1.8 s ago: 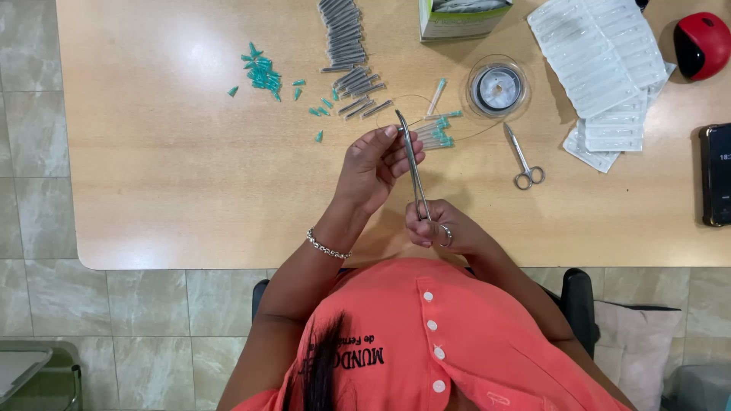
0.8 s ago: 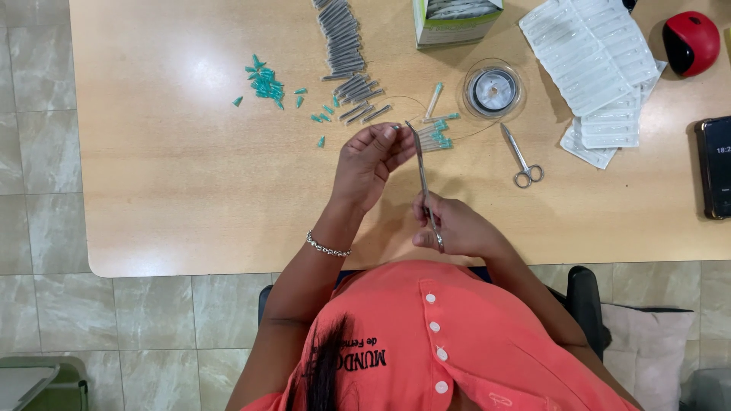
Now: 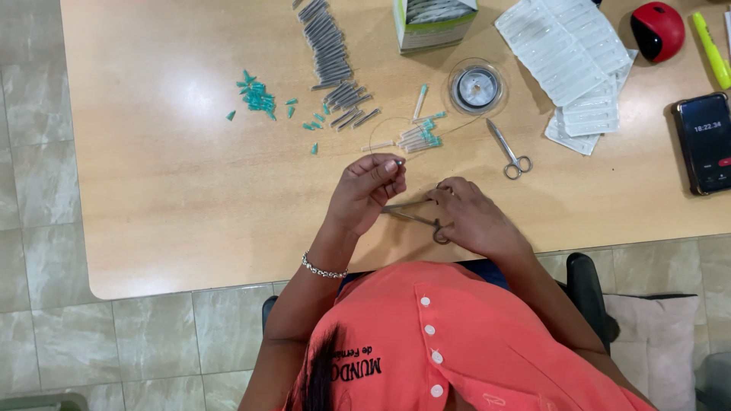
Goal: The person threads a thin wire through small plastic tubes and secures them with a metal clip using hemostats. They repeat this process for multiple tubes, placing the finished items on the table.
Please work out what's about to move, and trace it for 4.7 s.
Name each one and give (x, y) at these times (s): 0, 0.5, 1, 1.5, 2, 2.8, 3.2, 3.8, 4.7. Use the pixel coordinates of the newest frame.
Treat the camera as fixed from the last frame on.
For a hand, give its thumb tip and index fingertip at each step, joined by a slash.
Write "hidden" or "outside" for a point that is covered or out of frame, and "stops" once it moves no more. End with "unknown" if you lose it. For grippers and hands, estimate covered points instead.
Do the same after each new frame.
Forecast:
thin wire strand: (400, 121) (440, 149) (382, 129) (380, 129) (425, 175) (409, 142) (395, 99) (388, 104) (396, 101)
left hand: (391, 164)/(398, 160) (423, 188)/(425, 193) (238, 142)/(243, 138) (269, 141)/(267, 130) (421, 193)/(430, 182) (403, 148)/(402, 149) (378, 129)/(377, 131) (393, 144)/(392, 143) (393, 143)/(392, 143)
right hand: (437, 238)/(434, 197) (430, 195)/(434, 187) (623, 126)/(633, 133) (497, 116)/(503, 120) (417, 181)/(430, 176) (421, 147)/(423, 138) (395, 124)/(397, 130) stops

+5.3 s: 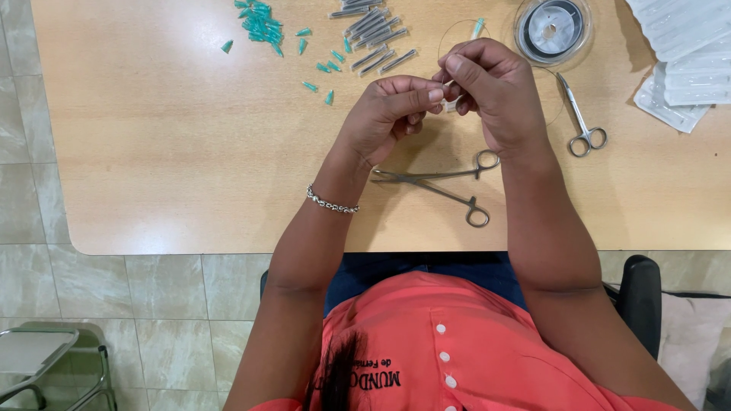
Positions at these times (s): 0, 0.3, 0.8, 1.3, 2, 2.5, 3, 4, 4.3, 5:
curved metal hemostat: (435, 183) (435, 183) (435, 183) (435, 183) (435, 183) (435, 183) (444, 189) (466, 143) stops
thin wire strand: (451, 32) (450, 32) (449, 33) (451, 32) (446, 35) (454, 31) (474, 41) (485, 63) (480, 65) (477, 67)
left hand: (438, 96)/(439, 94) (438, 96)/(439, 94) (438, 95)/(438, 95) (439, 96)/(440, 94) (438, 97)/(441, 103) (429, 94)/(431, 87) (427, 90)/(431, 80) (461, 117)/(467, 104) stops
right hand: (450, 60)/(448, 67) (448, 65)/(443, 71) (450, 60)/(447, 69) (451, 57)/(448, 65) (445, 77)/(447, 85) (461, 188)/(465, 145) (483, 218)/(488, 188) (476, 217)/(432, 193) (483, 216)/(437, 195) (483, 225)/(442, 206)

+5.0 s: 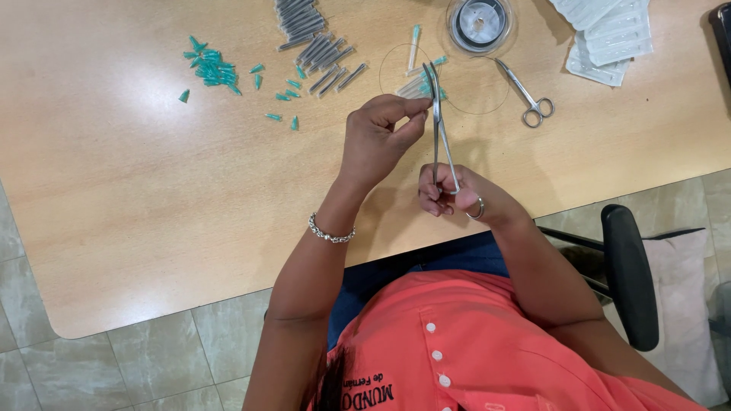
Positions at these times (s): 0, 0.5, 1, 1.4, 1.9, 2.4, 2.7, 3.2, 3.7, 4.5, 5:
curved metal hemostat: (440, 138) (441, 138) (444, 137) (437, 147) (429, 134) (432, 130) (433, 130) (440, 129) (457, 171) (575, 108) (647, 58)
thin wire strand: (429, 63) (429, 65) (430, 62) (431, 55) (434, 54) (447, 62) (450, 62) (451, 82) (477, 88) (417, 66) (387, 36)
left hand: (424, 115)/(429, 100) (423, 115)/(428, 101) (427, 113)/(430, 101) (411, 95)/(413, 88) (415, 97)/(412, 89) (416, 105)/(415, 96) (415, 105)/(414, 94) (418, 104)/(418, 90) (412, 110)/(416, 95) (298, 78)/(297, 64) (154, 103)/(144, 78)
right hand: (473, 203)/(429, 198) (453, 192)/(441, 200) (458, 195)/(437, 200) (462, 218)/(426, 207) (467, 186)/(418, 193) (473, 177)/(428, 194) (465, 176)/(435, 196) (476, 181)/(423, 192) (448, 241)/(475, 225) (562, 176)/(596, 135) (592, 144)/(621, 117)

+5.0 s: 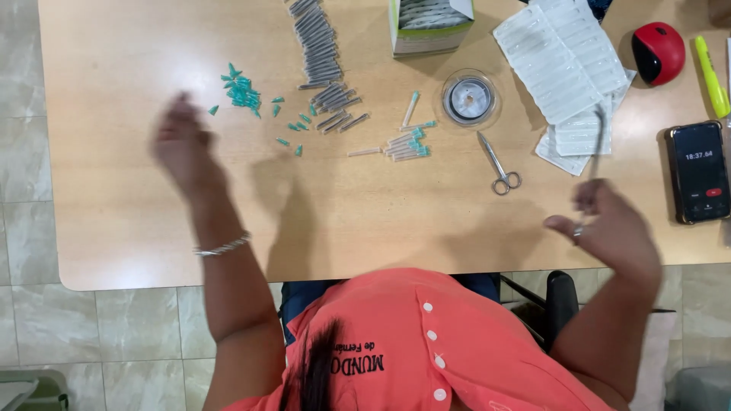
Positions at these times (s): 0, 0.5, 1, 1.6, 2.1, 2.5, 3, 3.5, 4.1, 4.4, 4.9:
curved metal hemostat: (596, 163) (432, 198) (433, 193) (427, 184) (422, 184) (421, 184) (419, 184) (414, 181) (416, 182) stops
thin wire strand: (388, 102) (325, 112) (326, 102) (328, 112) (315, 118) stops
left hand: (191, 116)/(188, 95) (347, 131)/(354, 115) (370, 144)/(375, 136) (383, 149)/(386, 141) (383, 151)/(385, 143) (382, 153)/(384, 143) (382, 152)/(384, 144) (378, 150)/(382, 144) (385, 153)/(387, 148) stops
right hand: (544, 221)/(575, 203) (437, 287)/(434, 253) (425, 269)/(445, 240) (416, 249)/(440, 229) (409, 243)/(433, 228) (406, 236)/(433, 229) (405, 238)/(434, 229) (397, 226)/(427, 225) (400, 239)/(429, 224) (400, 231)/(431, 225) (399, 244)/(430, 231)

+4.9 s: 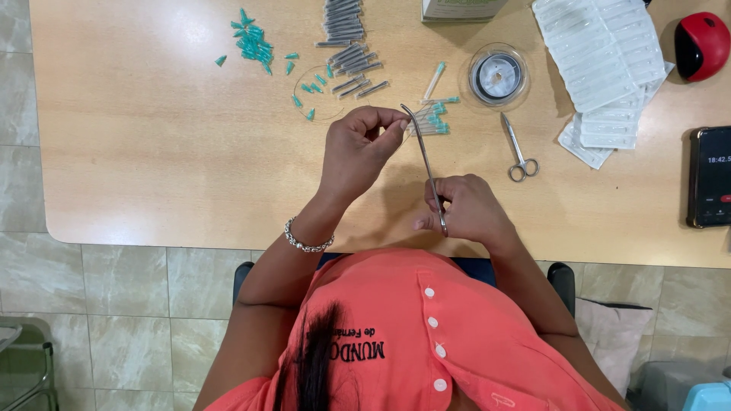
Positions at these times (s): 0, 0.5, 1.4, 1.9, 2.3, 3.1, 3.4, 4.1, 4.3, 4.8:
curved metal hemostat: (427, 166) (425, 163) (476, 171) (495, 171) stops
thin wire strand: (331, 82) (332, 83) (378, 125) (393, 89) (394, 97) (393, 108) (395, 112) (394, 107) (403, 115) (409, 115)
left hand: (401, 129)/(406, 124) (401, 128)/(405, 123) (382, 142)/(388, 137) (405, 108)/(406, 109) (396, 107)/(399, 105) (392, 114)/(391, 115) (397, 118)/(399, 120) (390, 111)/(395, 102) (391, 129)/(400, 114) (396, 133)/(403, 113)
right hand: (406, 223)/(438, 212) (408, 212)/(438, 212) (485, 211)/(507, 175) (416, 122)/(422, 100) (405, 104)/(413, 102) (405, 104)/(415, 114) (407, 104)/(412, 111) (402, 113)/(403, 113) (411, 103)/(413, 105) (416, 105)/(417, 106)

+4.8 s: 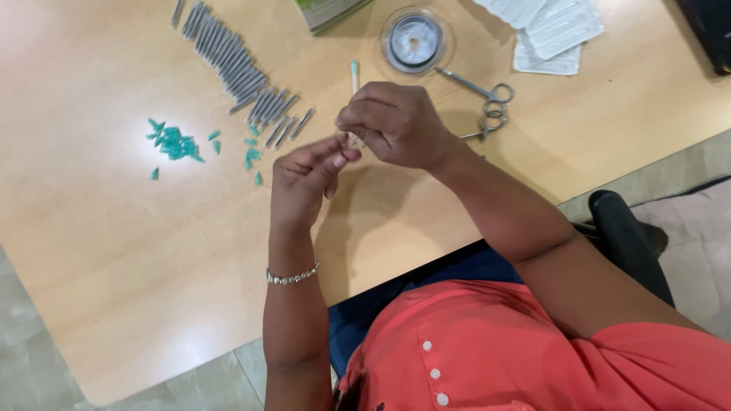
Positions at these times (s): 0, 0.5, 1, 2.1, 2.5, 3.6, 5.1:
thin wire strand: (344, 136) (350, 136) (352, 137) (318, 129) (325, 125) (344, 164) (340, 148)
left hand: (345, 157)/(342, 134) (350, 159)/(354, 138) (357, 162)/(358, 141) (327, 143)/(322, 128) (328, 138)/(326, 122) (349, 163)/(324, 140) (337, 143)/(342, 144)
right hand: (339, 125)/(342, 125) (346, 115)/(349, 117) (347, 114)/(350, 118) (334, 125)/(339, 137) (340, 125)/(341, 139) (346, 163)/(347, 161) (343, 148)/(324, 127)

